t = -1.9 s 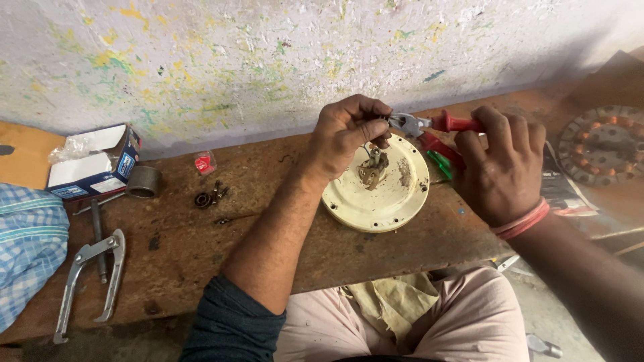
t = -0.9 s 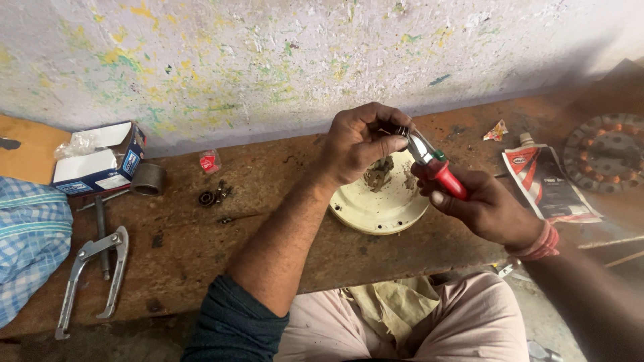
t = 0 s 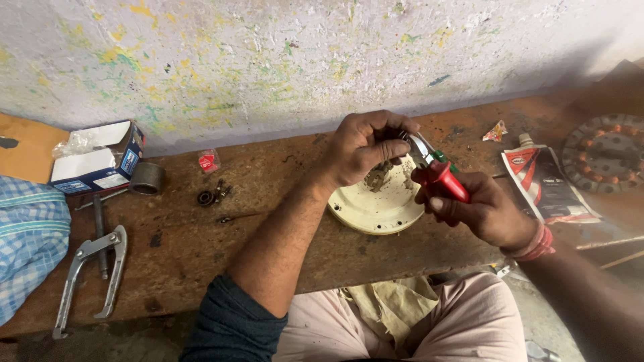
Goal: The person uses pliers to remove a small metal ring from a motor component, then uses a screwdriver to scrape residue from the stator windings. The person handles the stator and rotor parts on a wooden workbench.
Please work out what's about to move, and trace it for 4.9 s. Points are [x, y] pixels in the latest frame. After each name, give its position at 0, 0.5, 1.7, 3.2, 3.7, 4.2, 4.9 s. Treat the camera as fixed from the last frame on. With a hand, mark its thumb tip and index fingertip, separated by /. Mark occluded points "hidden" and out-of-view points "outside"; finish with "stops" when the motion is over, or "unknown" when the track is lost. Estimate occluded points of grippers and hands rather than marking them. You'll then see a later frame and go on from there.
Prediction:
small dark metal bearing ring: [401, 135] [400, 142] [394, 145] [396, 138] [398, 141] stops
left hand: [408, 149]/[416, 132] [413, 157]/[412, 145] [408, 165]/[412, 156] [405, 155]/[410, 138] [407, 158]/[414, 142] [408, 154]/[417, 143] [411, 155]/[419, 145]
right hand: [436, 204]/[420, 192] [435, 215]/[432, 215] [420, 218]/[413, 192] [442, 205]/[428, 189] [435, 205]/[419, 182] [435, 212]/[417, 192] [434, 209]/[418, 192]

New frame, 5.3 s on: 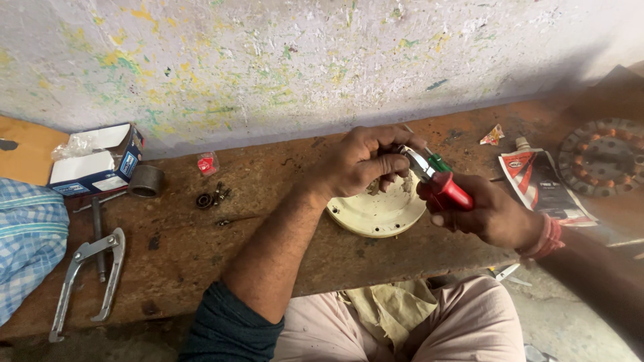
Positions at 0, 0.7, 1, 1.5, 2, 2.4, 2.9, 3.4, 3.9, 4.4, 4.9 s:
red-handled cutting pliers: [440, 183] [444, 163] [465, 176] [515, 129] [443, 172] [438, 179] [442, 182] [444, 179] [457, 187] [436, 203] [434, 206]
small dark metal bearing ring: [399, 149] [400, 154] [401, 156] [378, 125] [390, 143] [391, 147] [392, 143] [391, 140] [390, 135] [401, 144] [399, 140]
left hand: [404, 164]/[417, 153] [388, 156]/[392, 146] [407, 168]/[415, 157] [382, 141]/[392, 127] [397, 159]/[405, 142] [400, 163]/[408, 145] [383, 147]/[409, 141] [384, 143]/[408, 135] [386, 143]/[393, 129] [408, 159]/[400, 143] [401, 149]/[399, 136]
right hand: [434, 220]/[422, 201] [449, 191]/[460, 181] [459, 209]/[449, 184] [486, 173]/[496, 139] [441, 204]/[430, 176] [434, 211]/[424, 185] [433, 215]/[429, 180] [440, 216]/[440, 186] [453, 226]/[457, 194] [448, 235]/[425, 221] [448, 234]/[425, 222]

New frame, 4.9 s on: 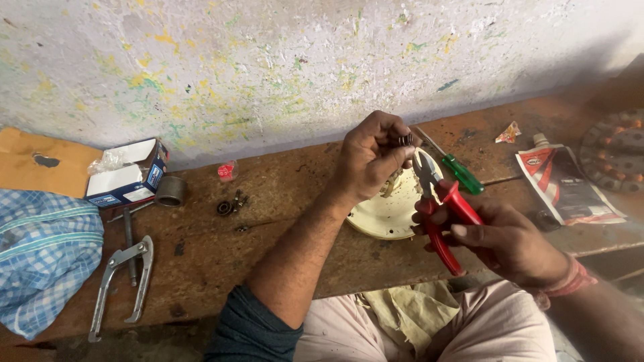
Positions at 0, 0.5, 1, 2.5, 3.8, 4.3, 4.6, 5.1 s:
red-handled cutting pliers: [444, 204] [446, 202] [449, 201] [469, 199] [515, 185] stops
small dark metal bearing ring: [406, 141] [414, 144] [413, 147] [426, 167] hidden hidden hidden [291, 179]
left hand: [408, 150]/[406, 137] [415, 148]/[406, 136] [415, 152]/[409, 141] [431, 172]/[425, 165] [309, 166]/[307, 165] [296, 171]/[292, 165] [310, 130]/[304, 127] [381, 159]/[357, 151]
right hand: [459, 232]/[436, 220] [465, 220]/[440, 218] [462, 223]/[440, 209] [468, 226]/[458, 173] [468, 210]/[458, 202] [445, 261]/[422, 259] [458, 256]/[437, 249] [559, 158]/[554, 148]

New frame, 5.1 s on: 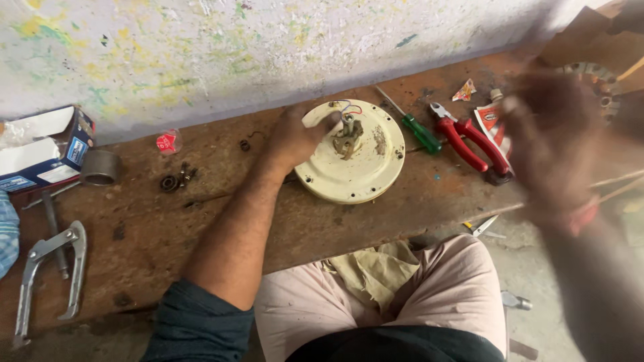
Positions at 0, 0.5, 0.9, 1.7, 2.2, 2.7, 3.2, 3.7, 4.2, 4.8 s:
cream round fan motor housing: [348, 151] [327, 141] [300, 135] [298, 130] stops
stator with copper windings and shaft: [579, 96] [579, 96] [570, 100] [399, 153] [408, 150] [397, 147] [393, 131] [384, 135] [380, 138] [382, 141]
left hand: [337, 117]/[312, 110] [310, 115]/[293, 115] [287, 108]/[267, 112] [392, 163]/[396, 123] [396, 149]/[394, 129] [384, 116]/[388, 108] [368, 126]/[384, 102] [382, 131]/[377, 110] [381, 130]/[378, 94] [377, 134]/[380, 97]
right hand: [510, 105]/[505, 96] [568, 99]/[574, 86] [553, 100]/[549, 94] [417, 122]/[407, 132] [455, 104]/[461, 107] [435, 115]/[443, 116] [424, 131]/[428, 120] [437, 118]/[447, 117] [421, 119]/[418, 114] [444, 139]/[454, 125]

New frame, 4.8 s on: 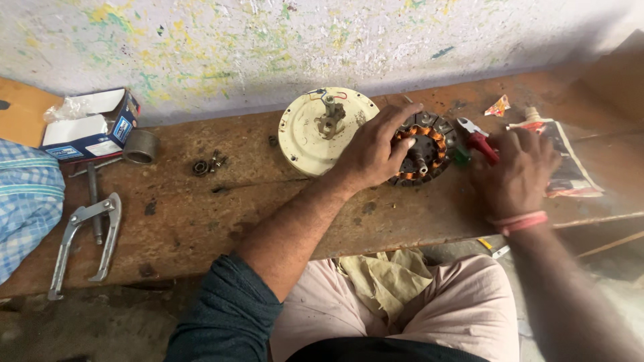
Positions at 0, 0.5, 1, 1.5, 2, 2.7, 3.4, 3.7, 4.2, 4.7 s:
red-handled cutting pliers: [487, 148] [494, 148] [514, 155] [540, 148] [516, 158] [515, 165] [521, 173] [523, 173] [522, 169] [514, 173]
left hand: [410, 142]/[418, 106] [414, 146]/[429, 109] [414, 145]/[425, 104] [451, 142]/[440, 110] [455, 161]/[463, 182] [453, 169]/[432, 140] [277, 133]/[256, 118] [277, 156]/[266, 127] [254, 176]/[259, 141] [309, 156]/[311, 163]
right hand: [478, 154]/[490, 141] [491, 157]/[498, 144] [507, 188]/[534, 159] [548, 154]/[519, 150] [538, 157]/[498, 179] [519, 168]/[482, 165] [510, 173]/[492, 157] stops

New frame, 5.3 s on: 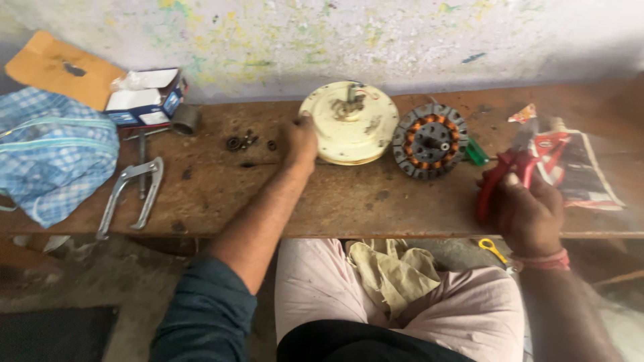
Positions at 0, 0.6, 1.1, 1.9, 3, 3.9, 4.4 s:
red-handled cutting pliers: [511, 169] [508, 166] [503, 165] [479, 163] [506, 167] [490, 161] [494, 161]
cream round fan motor housing: [348, 122] [311, 121] stops
stator with copper windings and shaft: [430, 141] [430, 141] [430, 141] [413, 139] [422, 140] stops
left hand: [307, 112]/[304, 122] [271, 111]/[265, 116] [300, 126]/[283, 102] [413, 148]/[425, 97] [428, 159]/[417, 96] [427, 157]/[415, 101] [427, 155]/[415, 101]
right hand: [513, 177]/[503, 157] [504, 177]/[495, 156] [495, 187]/[491, 159] [472, 194]/[477, 168] [506, 201]/[511, 197] [494, 189]/[500, 174] [495, 186]/[506, 168]

